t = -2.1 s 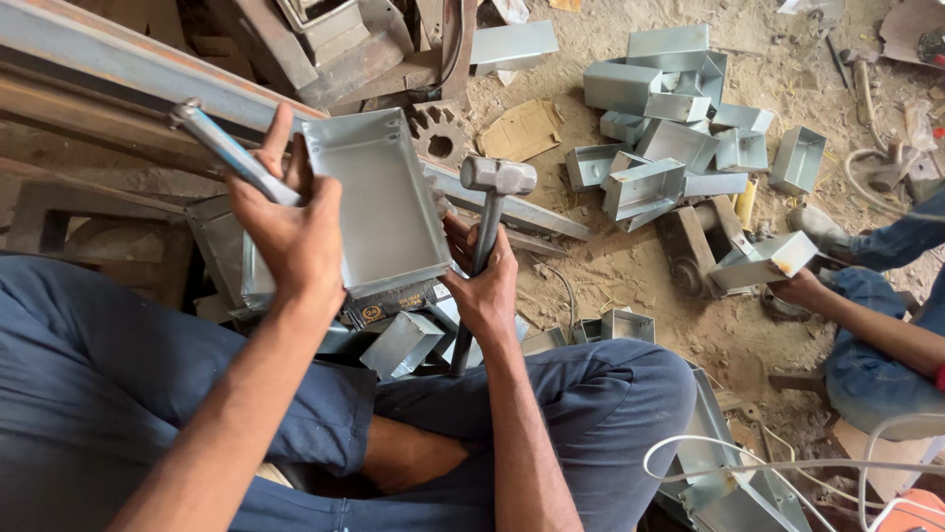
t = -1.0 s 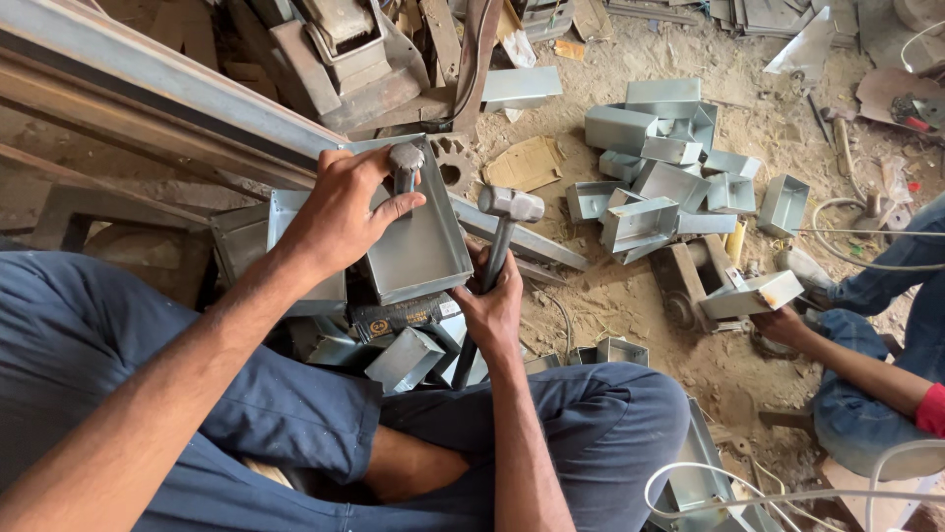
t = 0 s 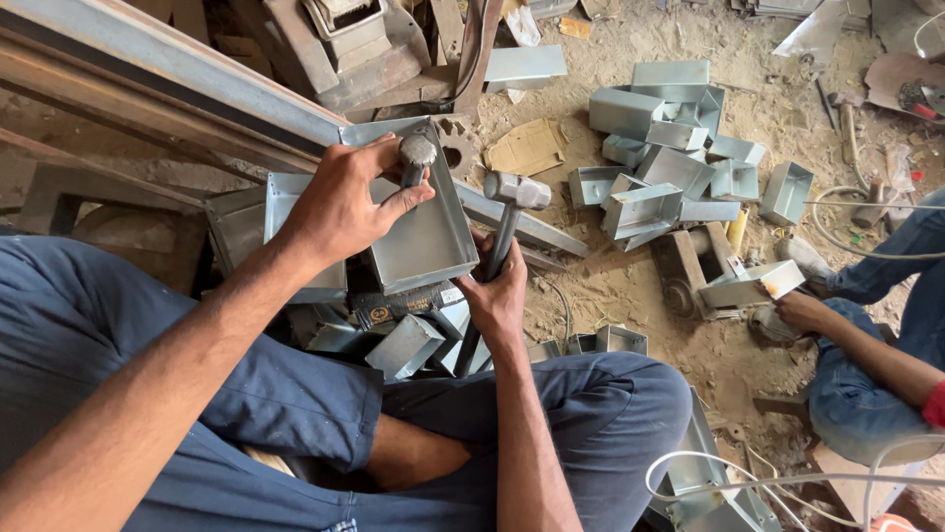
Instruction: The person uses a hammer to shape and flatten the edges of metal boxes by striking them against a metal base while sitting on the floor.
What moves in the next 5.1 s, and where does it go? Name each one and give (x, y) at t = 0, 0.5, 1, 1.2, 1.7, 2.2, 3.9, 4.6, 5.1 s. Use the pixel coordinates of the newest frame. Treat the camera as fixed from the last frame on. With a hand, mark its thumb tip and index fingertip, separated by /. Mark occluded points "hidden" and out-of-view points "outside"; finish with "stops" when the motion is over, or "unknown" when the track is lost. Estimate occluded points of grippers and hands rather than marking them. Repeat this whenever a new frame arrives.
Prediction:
small sledge hammer: (501, 248) (537, 232) (766, 78) (459, 169) (538, 356) (544, 341) (826, 105) (525, 341) (533, 334)
steel punch chisel: (413, 168) (397, 175) (399, 177) (384, 158) (384, 134) (400, 148) (408, 162) (394, 131) (407, 143)
left hand: (433, 194)/(418, 175) (412, 192)/(402, 171) (414, 193)/(402, 178) (411, 182)/(393, 158) (409, 161)/(390, 118) (426, 172)/(407, 151) (420, 187)/(414, 159) (417, 158)/(403, 142) (425, 173)/(410, 152)
right hand: (451, 258)/(481, 252) (526, 244)/(517, 225) (545, 164)/(515, 195) (420, 222)/(446, 215) (543, 351)/(518, 360) (545, 343)/(520, 348) (584, 188)/(617, 167) (524, 336)/(504, 349) (525, 337)/(507, 342)

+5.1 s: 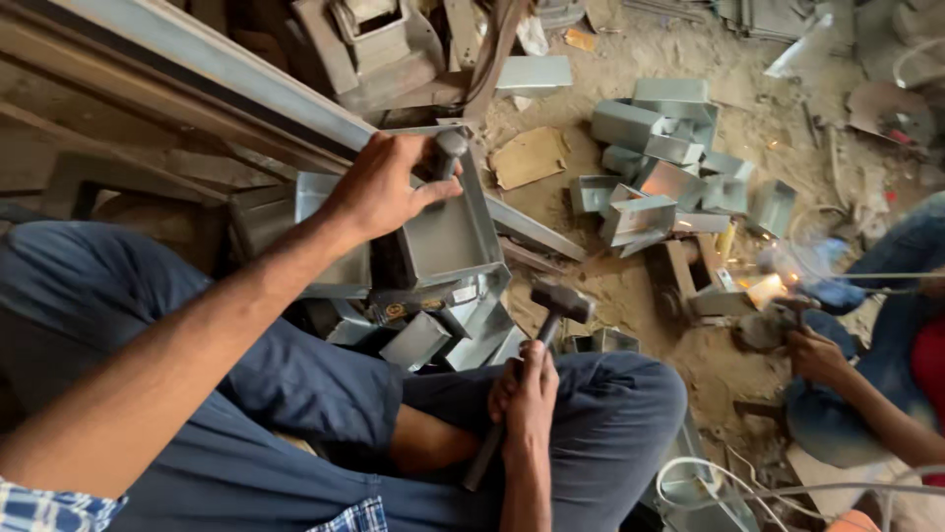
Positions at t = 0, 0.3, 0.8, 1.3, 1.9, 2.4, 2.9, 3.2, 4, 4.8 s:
small sledge hammer: (540, 343) (540, 338) (563, 319) (632, 156) (621, 179) (540, 190) (582, 305) (593, 333) (586, 249) (690, 113)
steel punch chisel: (444, 161) (443, 170) (432, 163) (413, 165) (417, 160) (422, 168) (428, 127) (438, 138) (451, 157) (435, 157)
left hand: (459, 190)/(446, 169) (461, 199)/(450, 175) (457, 195)/(447, 172) (449, 203)/(439, 175) (452, 191)/(442, 164) (457, 194)/(450, 166) (466, 156)/(452, 140) (464, 175)/(450, 156) (466, 201)/(460, 173) (460, 198)/(451, 161)
right hand: (533, 345)/(515, 349) (539, 346)/(516, 351) (553, 332)/(524, 338) (569, 216)/(565, 241) (580, 228)/(560, 247) (515, 219)/(509, 241) (575, 318)/(551, 330) (591, 337)/(567, 339) (579, 267)/(557, 287) (573, 188)/(554, 206)

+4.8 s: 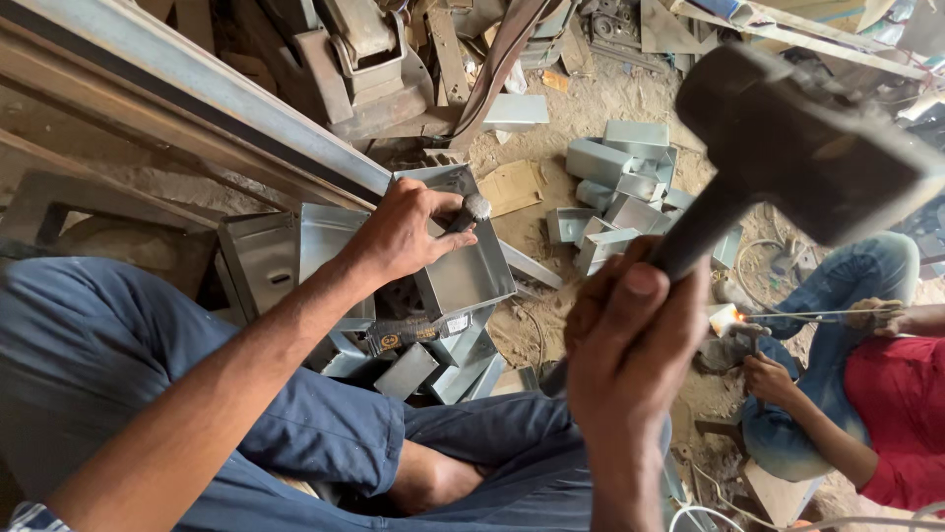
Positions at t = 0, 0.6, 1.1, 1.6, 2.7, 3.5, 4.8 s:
small sledge hammer: (716, 214) (563, 231) (542, 257) (590, 312) (554, 328) (679, 365) (600, 307)
steel punch chisel: (464, 219) (460, 220) (467, 227) (479, 210) outside hidden hidden
galvanized metal box: (459, 248) (459, 248) (459, 248) (459, 248) (459, 248) (544, 306) (523, 311)
left hand: (471, 247)/(463, 211) (470, 246)/(461, 211) (471, 249)/(462, 216) (482, 242)/(468, 224) (442, 418)/(438, 334) (514, 367)/(515, 366) (539, 317)/(538, 332)
right hand: (612, 269)/(588, 279) (544, 267)/(535, 283) (535, 286)/(521, 305) (598, 322)/(563, 330) (569, 315)/(544, 323) (680, 369)/(645, 357) (604, 314)/(572, 312)

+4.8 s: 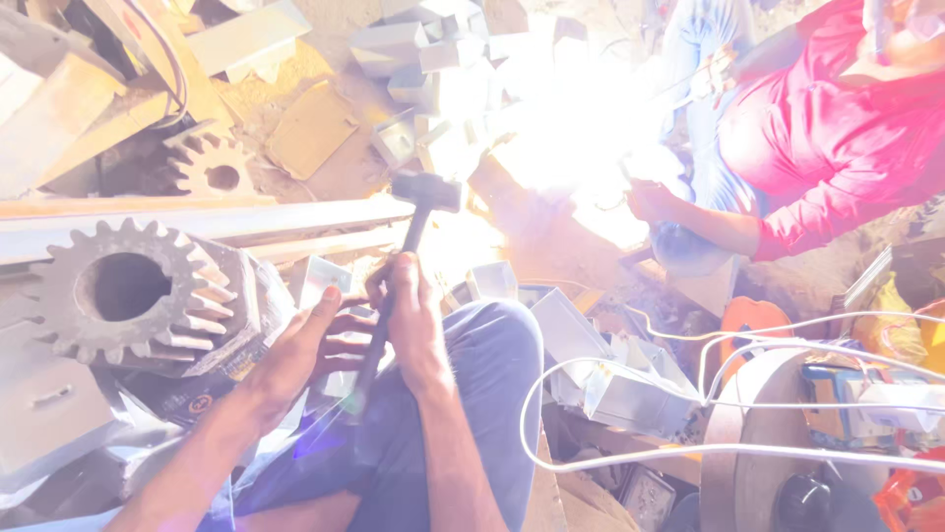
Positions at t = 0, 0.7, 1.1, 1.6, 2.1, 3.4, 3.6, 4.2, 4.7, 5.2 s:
small sledge hammer: (406, 254) (337, 296) (405, 344) (383, 339) (390, 339) (410, 385) (421, 366) (400, 345) (423, 330) (414, 344)
galvanized metal box: (569, 328) (569, 328) (569, 328) (569, 328) (573, 312) (120, 312) (83, 319) (140, 325) stops
left hand: (343, 303)/(370, 311) (334, 411)/(311, 409) (393, 433)/(380, 434) (383, 426)/(368, 426) (381, 428)/(365, 423) (406, 440)/(385, 438) (408, 441)/(386, 439) (396, 435)/(368, 410) (386, 481)/(342, 468) (93, 344)/outside
right hand: (408, 262)/(384, 274) (451, 291)/(432, 285) (571, 286)/(613, 269) (590, 311)/(591, 306) (601, 306)/(598, 301) (217, 250)/(243, 250) (172, 265)/(196, 259) (444, 320)/(427, 303) (424, 324)/(408, 318) (419, 322)/(402, 322)

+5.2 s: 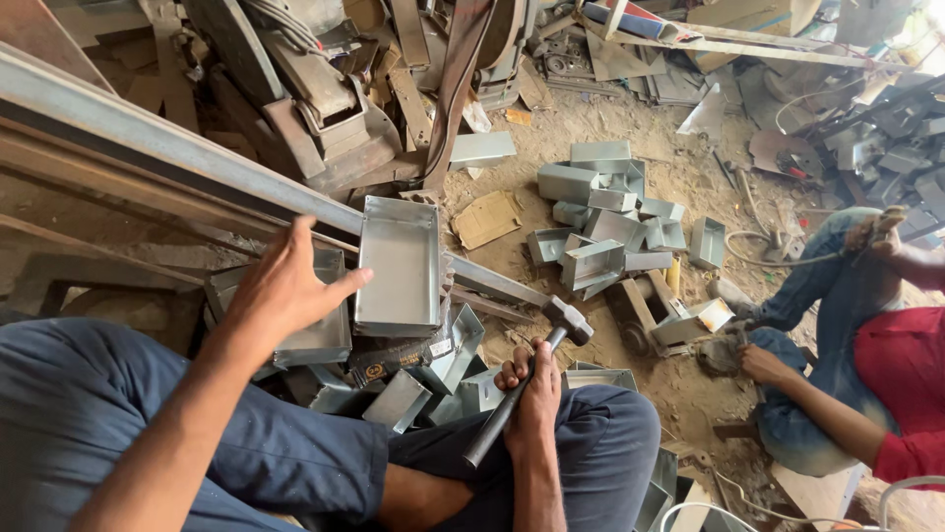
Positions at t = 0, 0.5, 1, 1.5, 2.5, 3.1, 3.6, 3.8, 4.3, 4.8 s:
small sledge hammer: (536, 362) (540, 350) (520, 340) (531, 300) (477, 283) (523, 306) (546, 312) (545, 324) (556, 291) (510, 242)
galvanized metal box: (399, 266) (409, 254) (415, 245) (419, 255) (415, 253) (425, 255) (424, 257) (448, 238) (387, 244) (388, 247)
left hand: (363, 269)/(310, 216) (374, 257)/(363, 219) (421, 239)/(418, 186) (429, 223)/(434, 198) (429, 220)/(430, 197) (437, 224)/(431, 195) (448, 225)/(437, 201) (451, 267)/(431, 211) (403, 246)/(405, 194) (403, 231)/(402, 224)
right hand: (548, 346)/(531, 342) (548, 340)/(530, 334) (532, 334)/(501, 339) (522, 313)/(516, 327) (489, 299)/(495, 299) (499, 324)/(512, 302) (523, 322)/(525, 320) (535, 333)/(519, 351) (551, 300)/(537, 321) (506, 258)/(515, 265)

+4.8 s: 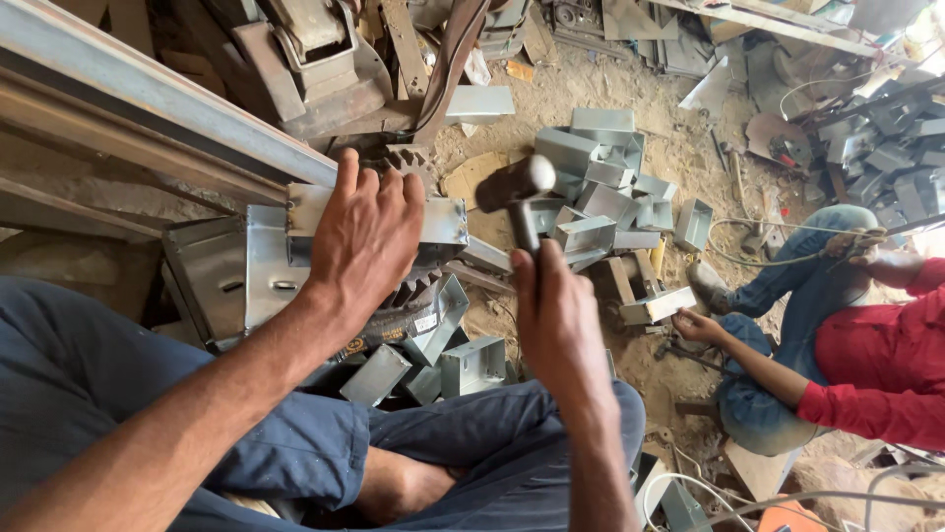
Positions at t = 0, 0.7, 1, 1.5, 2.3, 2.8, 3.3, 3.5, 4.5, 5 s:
small sledge hammer: (526, 236) (525, 266) (549, 290) (593, 223) (484, 116) (468, 140) (475, 211) (492, 241) (649, 251) (589, 247)
galvanized metal box: (378, 225) (375, 219) (373, 209) (464, 176) (468, 188) (465, 184) (455, 185) (458, 178) (423, 212) (421, 214)
left hand: (396, 205)/(395, 196) (394, 199)/(393, 191) (395, 177)/(395, 157) (421, 177)/(413, 140) (421, 197)/(412, 161) (419, 204)/(410, 163) (417, 202)/(406, 162) (418, 182)/(416, 162) (441, 188)/(450, 167) (445, 190)/(449, 166)
right hand: (520, 256)/(527, 263) (506, 291)/(524, 280) (550, 302)/(522, 324) (587, 228)/(581, 273) (467, 161)/(490, 165) (455, 183)/(482, 173) (459, 257)/(489, 231) (492, 262)/(500, 278) (592, 284)/(576, 284) (554, 273)/(550, 273)

